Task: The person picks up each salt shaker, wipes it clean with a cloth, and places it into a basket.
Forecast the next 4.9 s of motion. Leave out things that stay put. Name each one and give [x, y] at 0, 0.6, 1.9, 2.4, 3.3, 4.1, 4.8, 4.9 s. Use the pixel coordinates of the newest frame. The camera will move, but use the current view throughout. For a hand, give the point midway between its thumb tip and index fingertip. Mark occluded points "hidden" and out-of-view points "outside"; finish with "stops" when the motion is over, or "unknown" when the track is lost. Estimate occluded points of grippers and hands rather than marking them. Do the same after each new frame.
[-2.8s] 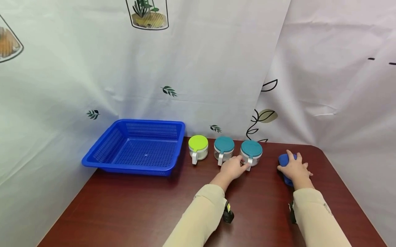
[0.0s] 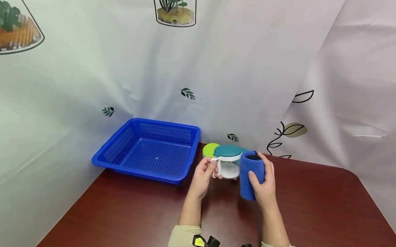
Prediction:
salt jar with teal lid: [228, 161] [227, 154] [232, 152] [231, 144] [231, 139] [233, 141] stops
blue cloth with black trim: [251, 175] [242, 172] [251, 175] [249, 167] [241, 165] [252, 164] [258, 163] [256, 164]
left hand: [214, 165] [217, 162] [218, 159] [218, 150] [219, 150] [223, 153] [226, 154] [226, 154]
right hand: [255, 164] [238, 167] [253, 158] [253, 154] [238, 160] [249, 157] [255, 156] [251, 157]

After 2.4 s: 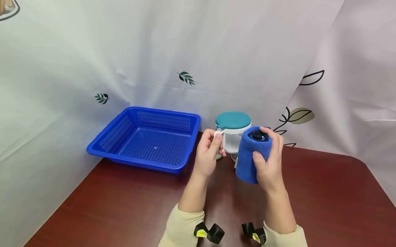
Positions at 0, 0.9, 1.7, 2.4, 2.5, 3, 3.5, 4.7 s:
blue cloth with black trim: [252, 155] [243, 153] [255, 152] [262, 150] [259, 151] [266, 149] [264, 150] hidden
left hand: [218, 138] [219, 137] [223, 140] [227, 141] [227, 142] [227, 142] [221, 141] [216, 137]
right hand: [257, 141] [240, 147] [252, 144] [258, 143] [255, 144] [260, 143] [260, 142] unknown

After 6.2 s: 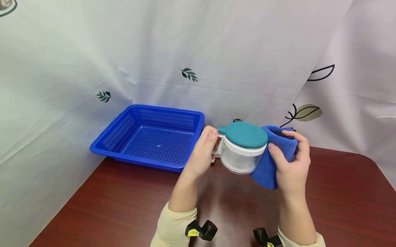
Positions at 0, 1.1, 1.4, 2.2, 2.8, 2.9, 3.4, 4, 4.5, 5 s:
salt jar with teal lid: [244, 147] [241, 130] [238, 135] [231, 133] [245, 154] [244, 151] [235, 143] [258, 167] [261, 190] [258, 187]
blue cloth with black trim: [273, 156] [263, 159] [272, 153] [263, 146] [273, 145] [274, 144] [278, 145] [281, 141] [277, 150] [282, 150]
left hand: [215, 136] [214, 132] [211, 132] [201, 129] [216, 140] [215, 138] [207, 132] [233, 150] [239, 163] [239, 162]
right hand: [278, 137] [275, 142] [286, 139] [267, 139] [276, 142] [277, 144] [287, 149] [298, 149] [301, 154] [303, 154]

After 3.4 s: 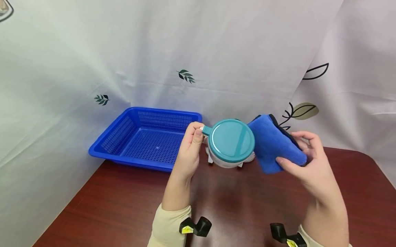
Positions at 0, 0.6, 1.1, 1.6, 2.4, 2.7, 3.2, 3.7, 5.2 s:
salt jar with teal lid: [231, 143] [254, 166] [257, 189] [254, 186] [251, 181] [251, 181] [244, 159] [224, 132] [228, 126]
blue cloth with black trim: [274, 144] [277, 140] [273, 149] [278, 149] [278, 148] [278, 148] [277, 142] [271, 140] [263, 147]
left hand: [203, 133] [229, 150] [235, 162] [235, 161] [233, 157] [232, 156] [219, 139] [195, 126] [202, 130]
right hand: [283, 148] [293, 147] [296, 152] [298, 152] [297, 154] [297, 155] [294, 151] [283, 154] [266, 160]

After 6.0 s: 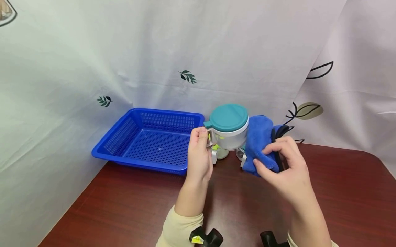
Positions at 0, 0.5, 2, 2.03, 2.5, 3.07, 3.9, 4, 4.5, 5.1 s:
salt jar with teal lid: [229, 126] [221, 123] [236, 121] [236, 121] [237, 122] [240, 121] [237, 118] [237, 118] [238, 120] [239, 122]
blue cloth with black trim: [264, 145] [268, 139] [253, 149] [255, 149] [259, 149] [248, 153] [251, 151] [252, 152] [261, 150] [269, 151]
left hand: [203, 130] [194, 130] [214, 133] [214, 133] [217, 134] [219, 134] [214, 133] stops
right hand: [260, 159] [277, 161] [269, 154] [270, 154] [270, 153] [262, 154] [262, 151] [261, 154] [276, 150] [282, 149]

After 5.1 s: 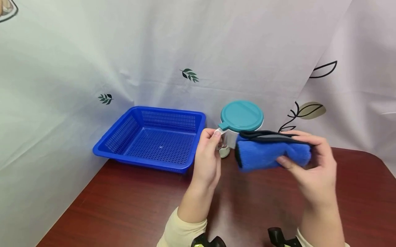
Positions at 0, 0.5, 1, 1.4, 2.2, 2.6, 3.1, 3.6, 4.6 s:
salt jar with teal lid: [242, 121] [243, 130] [247, 134] [236, 124] [266, 167] [269, 175] [267, 170] [238, 128] [244, 123]
blue cloth with black trim: [272, 150] [299, 138] [288, 132] [290, 140] [286, 138] [291, 143] [285, 140] [277, 136] [275, 137]
left hand: [217, 134] [212, 136] [216, 136] [205, 132] [234, 147] [240, 151] [235, 147] [209, 132] [239, 143]
right hand: [285, 149] [316, 142] [295, 148] [299, 157] [307, 144] [315, 149] [308, 148] [280, 154] [266, 154]

